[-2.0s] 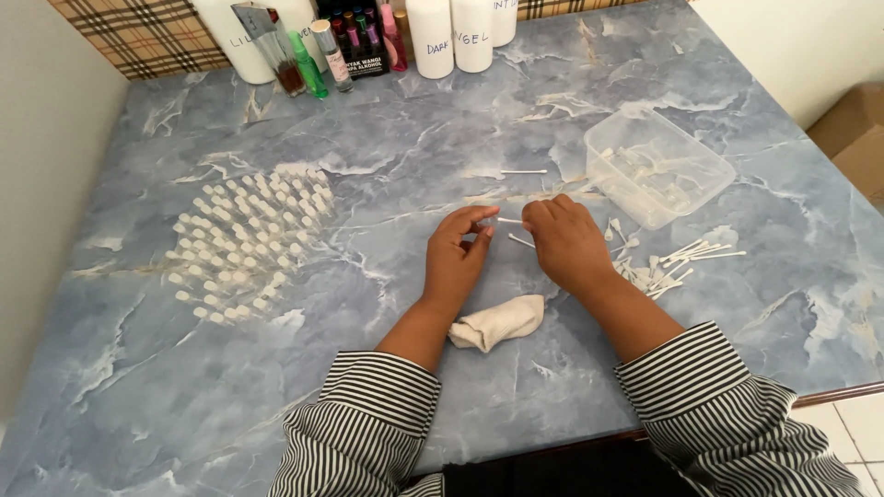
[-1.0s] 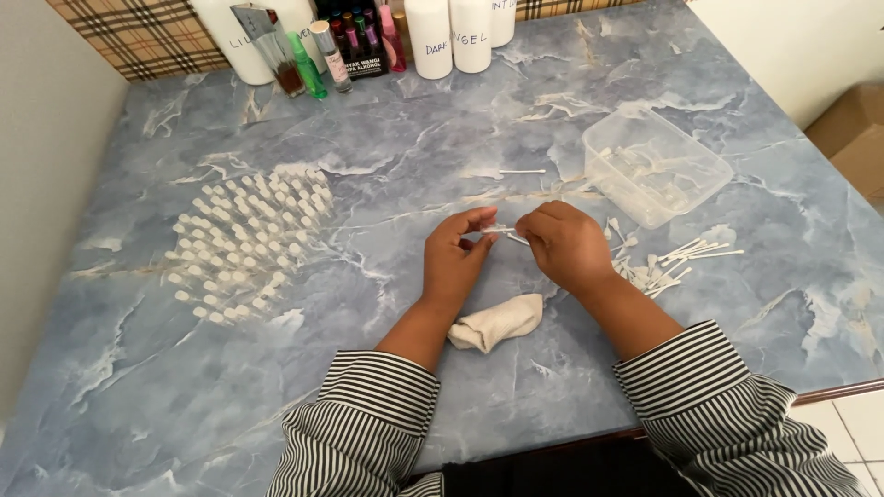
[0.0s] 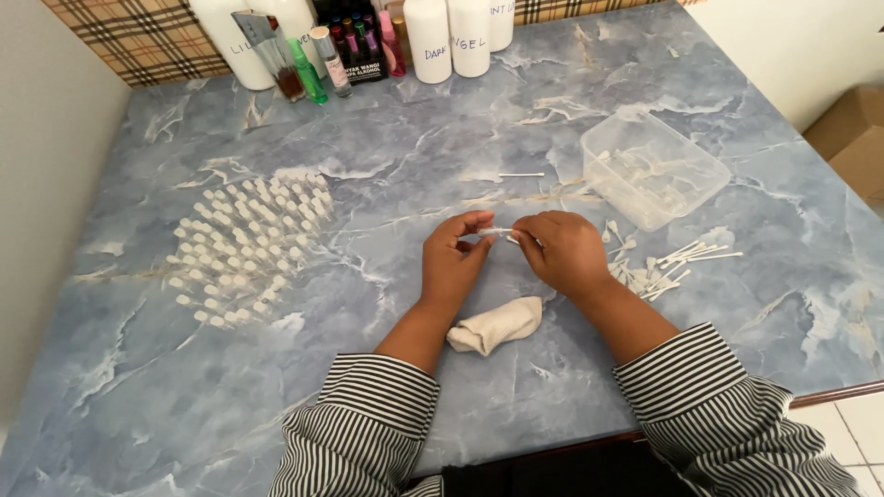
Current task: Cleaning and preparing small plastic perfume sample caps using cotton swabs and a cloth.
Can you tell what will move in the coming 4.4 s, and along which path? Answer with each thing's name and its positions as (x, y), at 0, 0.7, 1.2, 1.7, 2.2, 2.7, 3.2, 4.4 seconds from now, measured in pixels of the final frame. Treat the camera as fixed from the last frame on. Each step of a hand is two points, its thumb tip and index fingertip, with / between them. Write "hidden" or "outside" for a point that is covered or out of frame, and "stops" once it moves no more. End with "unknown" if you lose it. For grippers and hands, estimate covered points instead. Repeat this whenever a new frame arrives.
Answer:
white cotton swab: (501, 231) (502, 237) (502, 233) (500, 232) (500, 233) (501, 234) (502, 235) (524, 222)
right hand: (517, 229)/(516, 228) (516, 234)/(516, 238) (517, 233)/(520, 233) (516, 233)/(516, 236) (515, 233)/(516, 237) (516, 235)/(517, 238) (516, 236)/(515, 239) (534, 219)/(536, 230)

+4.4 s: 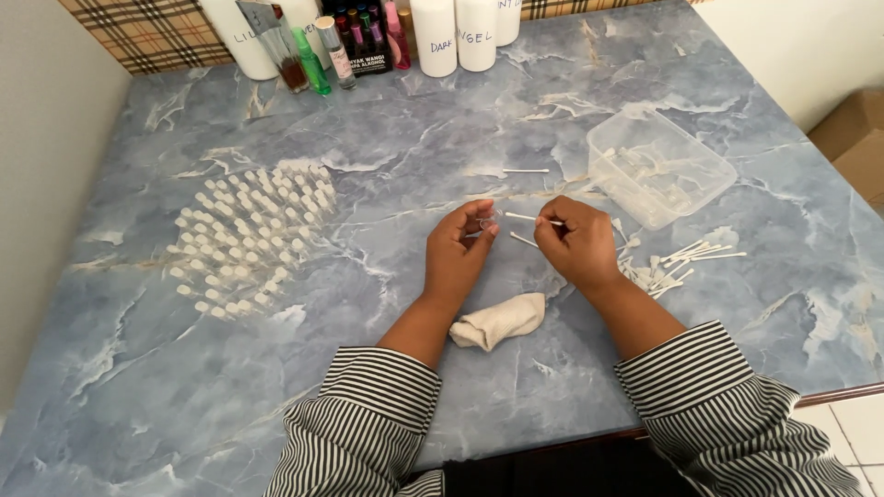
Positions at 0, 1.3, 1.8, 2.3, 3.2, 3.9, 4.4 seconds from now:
white cotton swab: (530, 218) (504, 280) stops
left hand: (495, 227)/(491, 203) (503, 230)/(499, 204) (501, 232)/(497, 216) (503, 231)/(498, 213) (491, 244)/(490, 226) (488, 240)/(471, 194) (466, 220)/(463, 201)
right hand: (540, 215)/(542, 226) (512, 242)/(507, 207) (508, 243)/(502, 217) (509, 243)/(502, 212) (506, 253)/(495, 225) (529, 228)/(517, 204) (552, 215)/(541, 197)

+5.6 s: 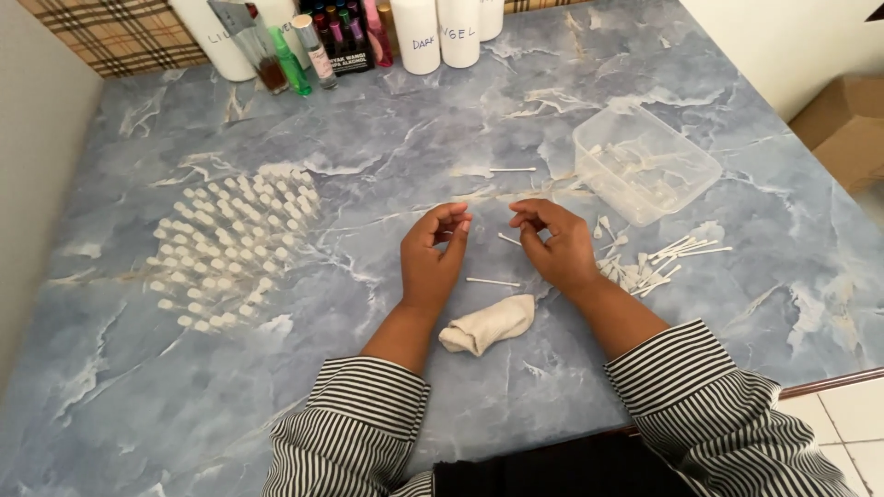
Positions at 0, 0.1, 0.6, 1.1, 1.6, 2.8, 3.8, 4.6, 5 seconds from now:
white cotton swab: (514, 242) (514, 242) hidden hidden hidden (516, 238) (501, 236) (489, 244) (493, 245)
white plastic cap with stem: hidden hidden hidden (611, 216) (590, 204) (491, 262) (462, 240) (463, 243) (471, 246)
left hand: (467, 223)/(465, 207) (466, 219)/(463, 203) (582, 229)/(591, 212) (612, 229)/(601, 223) (591, 211)/(590, 203) (490, 271)/(484, 245) (463, 247)/(463, 231) (460, 244)/(459, 241) (468, 248)/(463, 243)
right hand: (525, 225)/(511, 208) (523, 224)/(511, 207) (626, 212)/(621, 206) (617, 237)/(619, 225) (602, 215)/(602, 190) (524, 237)/(521, 222) (509, 235)/(501, 227) (505, 242)/(500, 244) (504, 242)/(501, 242)

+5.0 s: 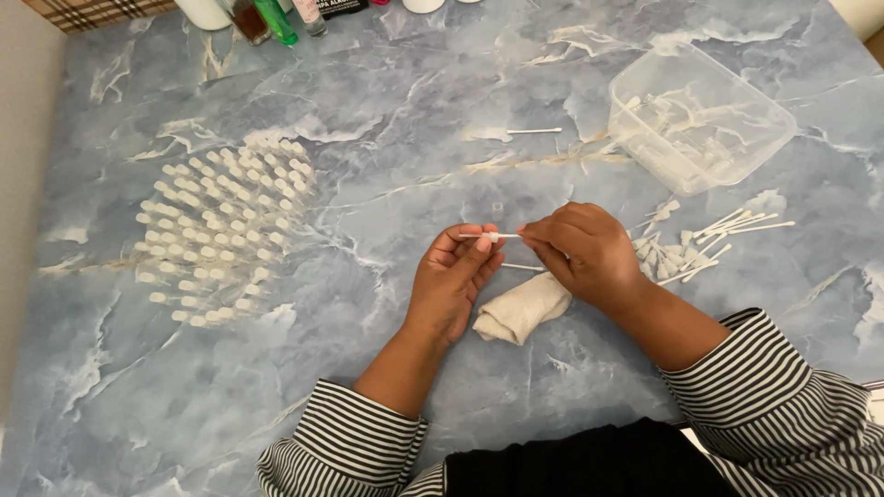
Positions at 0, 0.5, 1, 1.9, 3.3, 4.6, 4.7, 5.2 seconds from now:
white plastic cap with stem: (488, 236) (491, 238) (491, 238) (490, 238) (482, 228) (514, 254) stops
cream cloth: (521, 306) (521, 306) (521, 306) (521, 306) (543, 235) (539, 266) stops
left hand: (484, 240)/(478, 232) (489, 243)/(483, 231) (489, 243)/(484, 230) (490, 242)/(482, 229) (476, 235)/(478, 223) (512, 258)/(500, 251) (516, 259)/(498, 250) (520, 266)/(494, 260)
right hand: (528, 233)/(523, 233) (526, 239)/(522, 239) (527, 238)/(525, 239) (528, 241)/(525, 242) (572, 214)/(561, 212) (531, 253)/(532, 242) stops

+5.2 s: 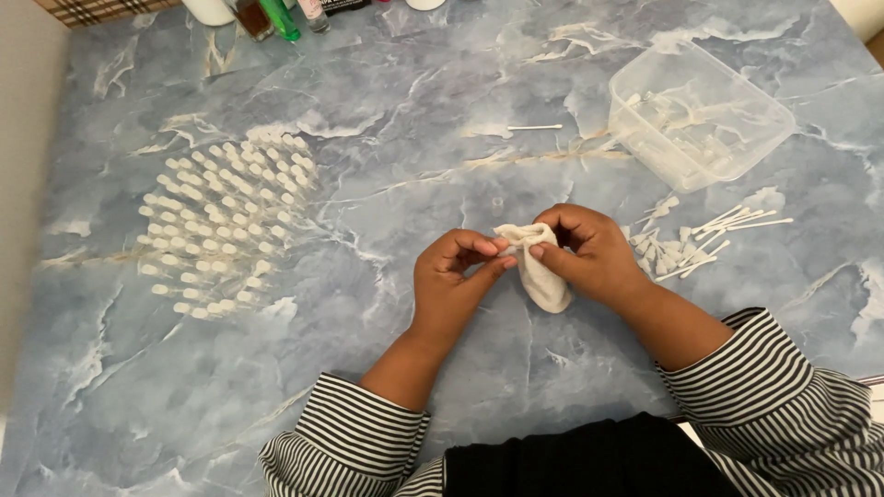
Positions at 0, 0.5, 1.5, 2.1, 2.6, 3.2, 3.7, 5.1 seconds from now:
white plastic cap with stem: (511, 248) (510, 249) (515, 249) (513, 247) (516, 253) (471, 225) (509, 254) (498, 207)
cream cloth: (540, 264) (543, 260) (545, 261) (543, 263) (543, 265) (516, 307) (512, 332) (512, 332)
left hand: (519, 260)/(493, 254) (503, 247)/(491, 244) (515, 252)/(503, 241) (511, 250)/(507, 241) (517, 260)/(506, 245) (472, 227)/(462, 213) (521, 260)/(512, 249) (496, 221)/(496, 203)
right hand: (534, 248)/(533, 240) (533, 249)/(537, 239) (533, 251)/(538, 241) (531, 254)/(537, 244) (530, 254)/(534, 246) (508, 319)/(505, 296) (519, 252)/(513, 239) (502, 202)/(498, 199)

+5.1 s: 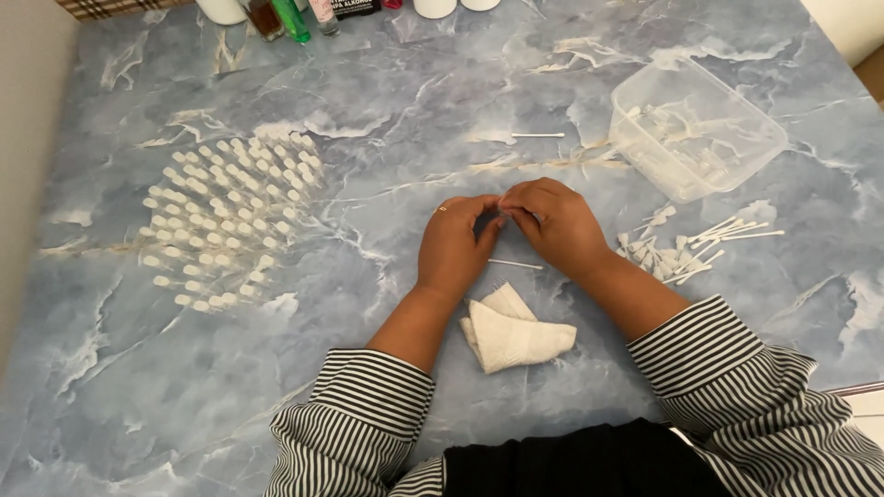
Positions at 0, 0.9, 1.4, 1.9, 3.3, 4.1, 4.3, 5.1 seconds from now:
white plastic cap with stem: (503, 210) (507, 195) (510, 195) (517, 195) (492, 198) (499, 190) (503, 192) (498, 210)
left hand: (501, 224)/(501, 206) (492, 209)/(504, 202) (489, 218)/(483, 196) (501, 224)/(490, 193) (494, 217)/(484, 198) (505, 222)/(492, 202) stops
right hand: (507, 205)/(503, 202) (503, 232)/(510, 185) (508, 219)/(520, 193) (519, 210)/(523, 191) (505, 222)/(506, 193) (504, 228)/(510, 174) (502, 230)/(506, 179) (506, 226)/(505, 187)

